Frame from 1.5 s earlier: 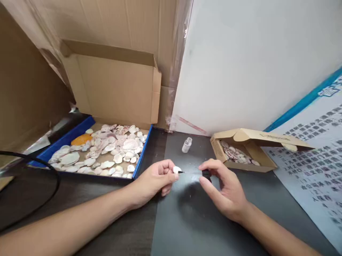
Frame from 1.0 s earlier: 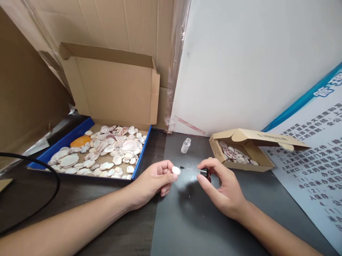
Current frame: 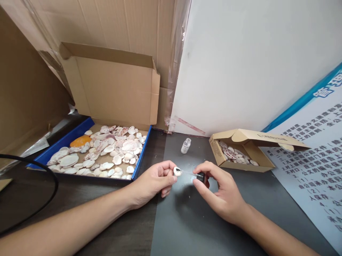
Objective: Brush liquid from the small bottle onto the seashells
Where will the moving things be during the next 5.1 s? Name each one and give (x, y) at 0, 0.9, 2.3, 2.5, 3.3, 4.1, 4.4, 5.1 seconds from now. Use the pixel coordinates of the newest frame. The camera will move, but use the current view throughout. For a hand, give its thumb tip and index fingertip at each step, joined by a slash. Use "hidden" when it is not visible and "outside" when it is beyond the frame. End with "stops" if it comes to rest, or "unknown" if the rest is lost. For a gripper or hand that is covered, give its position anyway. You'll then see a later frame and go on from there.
black bottle cap with brush: (199, 176) (198, 175) (199, 173) (197, 180) (202, 179) (198, 192) stops
right hand: (196, 178)/(195, 175) (196, 177)/(194, 174) (196, 178)/(192, 174) (195, 183)/(189, 179) (204, 182)/(200, 178) (203, 192)/(196, 192) stops

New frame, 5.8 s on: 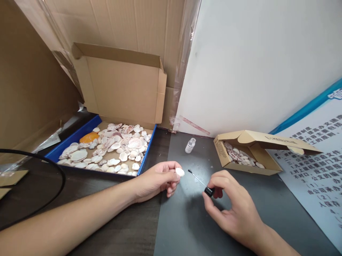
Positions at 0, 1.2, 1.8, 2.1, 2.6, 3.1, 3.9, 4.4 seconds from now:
black bottle cap with brush: (208, 191) (206, 188) (206, 188) (206, 188) (204, 193) (204, 198) (205, 184) (209, 190)
right hand: (209, 192)/(208, 192) (207, 190)/(208, 192) (207, 190)/(206, 192) (209, 191)/(207, 192) (209, 193)/(204, 196) (209, 195)/(204, 198) (209, 184)/(205, 187) (212, 189)/(207, 192)

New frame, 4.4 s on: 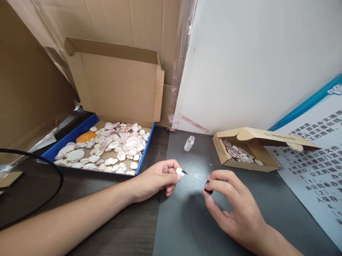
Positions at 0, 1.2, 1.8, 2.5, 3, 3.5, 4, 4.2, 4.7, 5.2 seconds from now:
small white seashell: (180, 172) (180, 172) (180, 172) (179, 171) (180, 171) (184, 179) (183, 179) (183, 178) (182, 172) (181, 168)
black bottle cap with brush: (208, 188) (203, 186) (205, 187) (205, 187) (204, 191) (211, 191) (211, 189) (209, 185) (203, 189) (202, 193)
left hand: (187, 178)/(178, 175) (186, 178)/(177, 175) (186, 176)/(177, 175) (186, 176)/(177, 174) (186, 175)/(178, 174) (192, 183)/(183, 183) (191, 182)/(180, 183) (190, 182)/(179, 183) (186, 176)/(177, 177) (184, 171)/(176, 173)
right hand: (211, 187)/(206, 190) (205, 187)/(200, 184) (205, 187)/(200, 185) (206, 188)/(201, 187) (205, 189)/(200, 189) (209, 190)/(203, 188) (208, 190)/(203, 188) (209, 188)/(203, 186) (202, 191)/(200, 190) (201, 193)/(198, 194)

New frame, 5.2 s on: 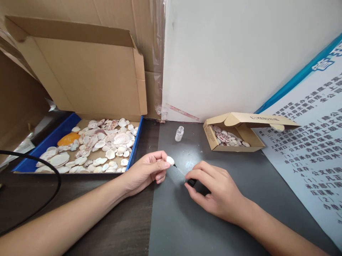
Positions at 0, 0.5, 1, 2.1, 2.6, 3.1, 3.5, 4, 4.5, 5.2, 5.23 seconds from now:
right hand: (190, 182)/(188, 182) (193, 180)/(189, 180) (194, 180)/(190, 181) (190, 183)/(186, 183) (189, 189)/(185, 187) (189, 189)/(184, 188) (191, 186)/(186, 185) (190, 186)/(182, 183) (190, 182)/(184, 180) stops

